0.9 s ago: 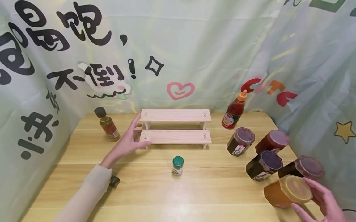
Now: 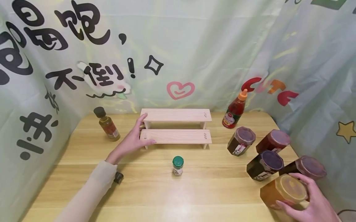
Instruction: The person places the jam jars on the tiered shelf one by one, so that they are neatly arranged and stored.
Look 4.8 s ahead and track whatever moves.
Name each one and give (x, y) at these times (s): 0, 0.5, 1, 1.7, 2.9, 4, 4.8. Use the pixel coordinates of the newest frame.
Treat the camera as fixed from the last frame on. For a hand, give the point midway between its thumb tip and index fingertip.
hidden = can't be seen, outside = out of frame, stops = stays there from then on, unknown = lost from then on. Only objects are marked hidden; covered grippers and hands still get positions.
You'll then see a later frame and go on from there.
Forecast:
orange jam jar: (284, 192) (277, 183) (258, 158) (221, 126) (169, 103) (163, 104) (163, 104)
right hand: (290, 190) (284, 182) (264, 154) (224, 121) (170, 97) (164, 98) (174, 97)

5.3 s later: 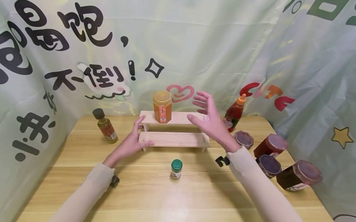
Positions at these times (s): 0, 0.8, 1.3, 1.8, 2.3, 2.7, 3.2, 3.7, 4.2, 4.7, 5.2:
dark purple jam jar: (266, 167) (266, 167) (266, 167) (266, 167) (263, 165) (262, 168) (259, 169) (246, 157) (233, 143) (219, 127) (206, 114)
right hand: (196, 103) (246, 122) (267, 145) (270, 162) (271, 168) (269, 169) (265, 169) (253, 157) (240, 141) (225, 124) (211, 111)

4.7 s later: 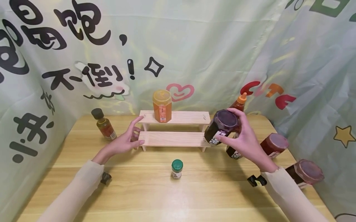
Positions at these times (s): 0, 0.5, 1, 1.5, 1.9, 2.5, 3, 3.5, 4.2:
dark purple jam jar: (221, 127) (207, 114) (197, 107) (192, 107) stops
right hand: (225, 123) (211, 110) (201, 103) (195, 101) (195, 101) (195, 101) (195, 102) (199, 101) (237, 112)

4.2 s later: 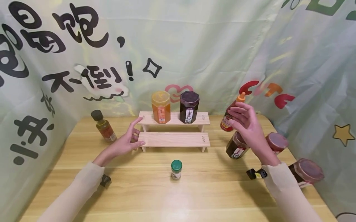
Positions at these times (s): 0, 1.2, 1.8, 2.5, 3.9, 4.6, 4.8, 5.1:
dark brown jam jar: (238, 146) (240, 144) (238, 144) (225, 141) (163, 133) (157, 131) stops
right hand: (236, 112) (246, 141) (246, 141) (231, 137) (166, 130) (160, 128) stops

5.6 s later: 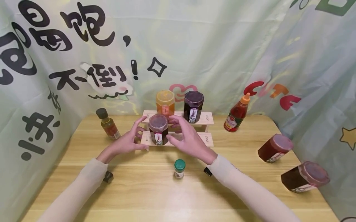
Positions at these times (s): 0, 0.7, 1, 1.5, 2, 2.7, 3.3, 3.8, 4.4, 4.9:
dark brown jam jar: (305, 177) (305, 177) (305, 177) (305, 177) (305, 177) (307, 177) (300, 178) (283, 171) (251, 156) (223, 144)
right hand: (171, 128) (213, 130) (246, 135) (303, 154) (322, 162) (313, 173) (306, 174) (290, 169) (257, 153) (228, 139)

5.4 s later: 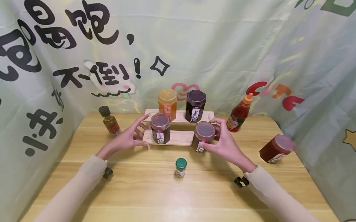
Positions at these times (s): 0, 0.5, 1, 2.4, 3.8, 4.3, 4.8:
dark brown jam jar: (203, 136) (191, 133) (185, 132) (182, 129) stops
right hand: (208, 134) (195, 130) (189, 129) (192, 127) (271, 134) (301, 137) (295, 145)

